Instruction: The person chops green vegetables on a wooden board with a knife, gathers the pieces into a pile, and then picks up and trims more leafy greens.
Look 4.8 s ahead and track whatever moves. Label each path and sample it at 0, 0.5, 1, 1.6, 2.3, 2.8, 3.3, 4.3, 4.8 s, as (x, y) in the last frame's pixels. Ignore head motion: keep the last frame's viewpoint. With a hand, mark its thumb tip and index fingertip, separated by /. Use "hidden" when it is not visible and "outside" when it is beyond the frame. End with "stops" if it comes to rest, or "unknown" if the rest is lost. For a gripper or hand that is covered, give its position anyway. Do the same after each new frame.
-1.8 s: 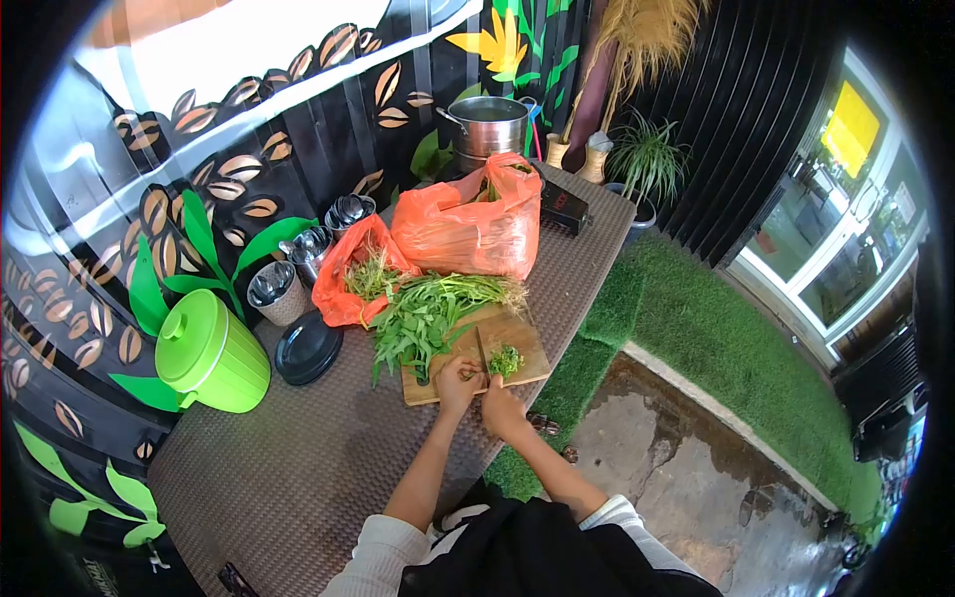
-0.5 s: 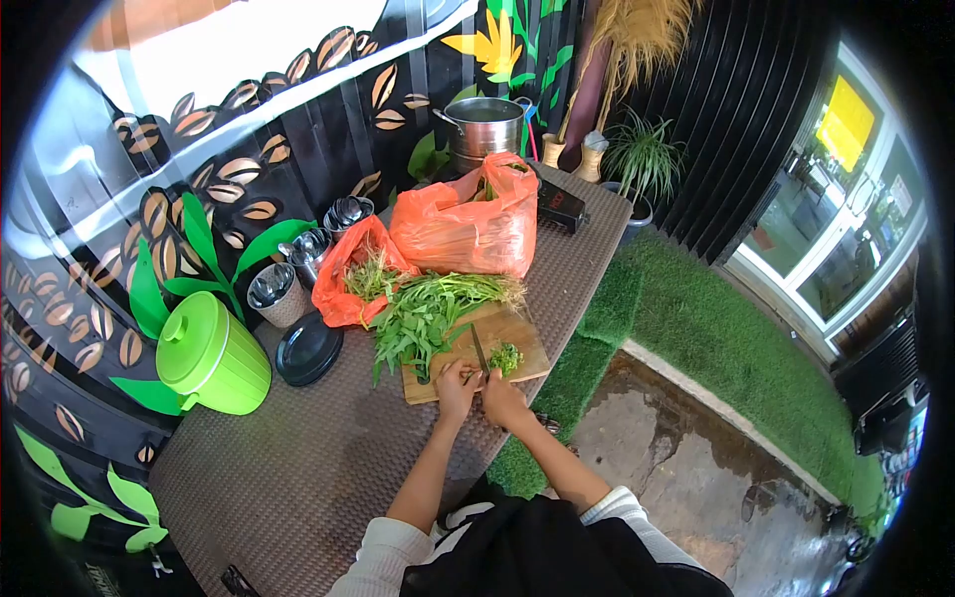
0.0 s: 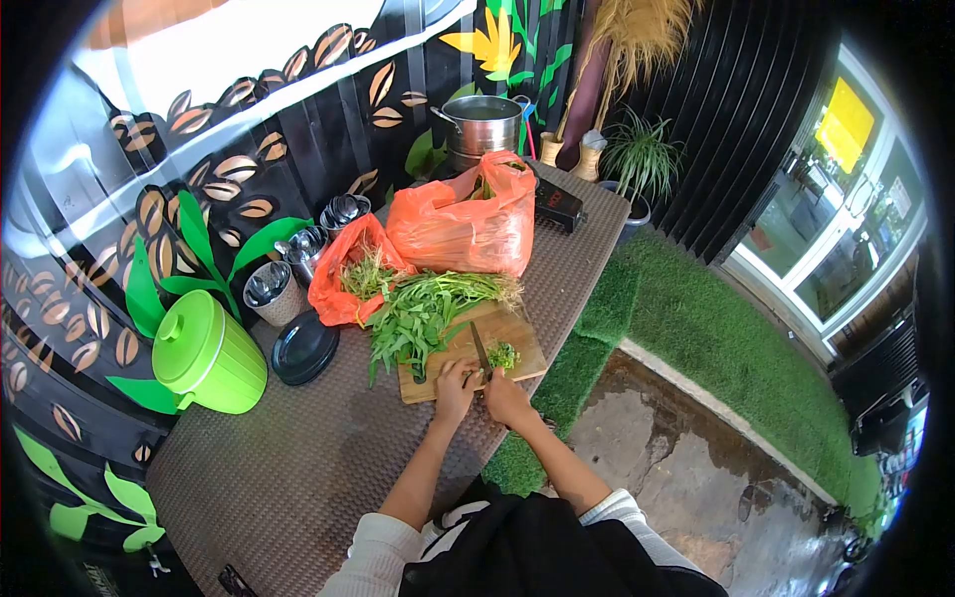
small bunch of green leaves: hidden hidden hidden hidden hidden hidden hidden (455, 324) (438, 352)
left hand: (476, 368)/(474, 359) (475, 369)/(471, 361) (475, 367)/(467, 357) (474, 369)/(462, 350) (472, 370)/(460, 353) (468, 370)/(461, 357) (467, 369)/(461, 361) (454, 326)/(454, 323) (442, 347)/(432, 346)

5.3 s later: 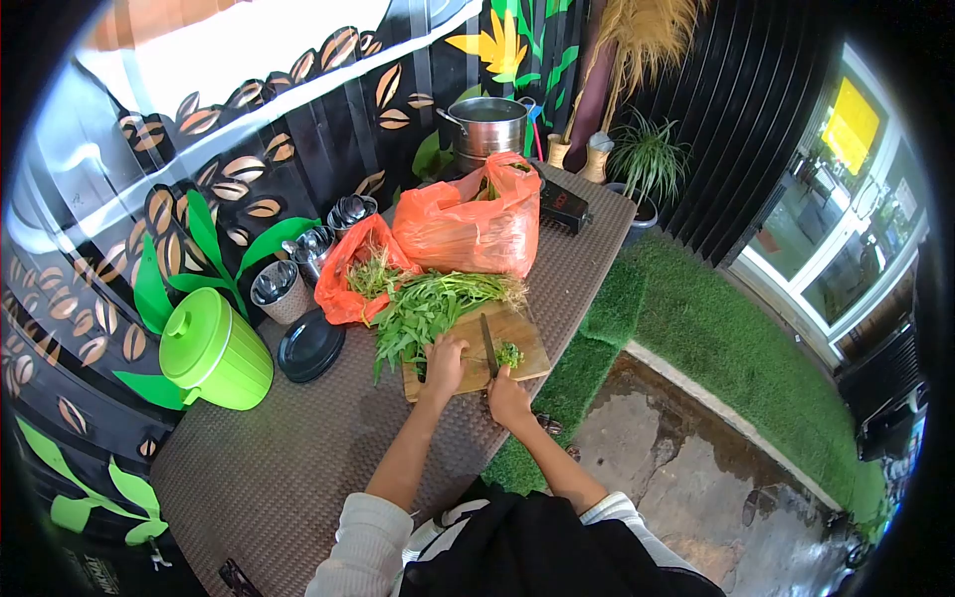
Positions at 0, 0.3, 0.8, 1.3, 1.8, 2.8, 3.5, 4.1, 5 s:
small bunch of green leaves: (449, 343) (449, 339) (446, 352) (470, 369) (469, 370) stops
left hand: (464, 357)/(465, 344) (463, 346)/(464, 346) (450, 358)/(450, 358) (479, 365)/(478, 361) (480, 363)/(478, 359) (480, 363)/(475, 360) (478, 364)/(478, 359) stops

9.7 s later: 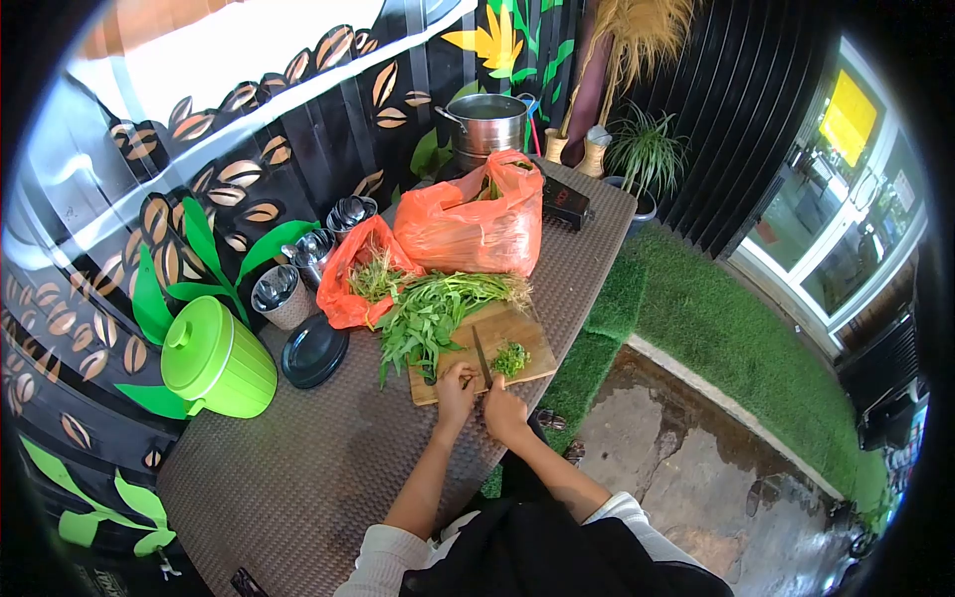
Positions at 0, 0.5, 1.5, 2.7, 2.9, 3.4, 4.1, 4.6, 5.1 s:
left hand: (474, 372)/(472, 366) (480, 366)/(478, 360) (477, 370)/(474, 364) (473, 369)/(467, 360) (474, 372)/(469, 363) (485, 363)/(482, 359) (449, 340)/(449, 334) (447, 324)/(444, 320) (453, 312)/(451, 309)

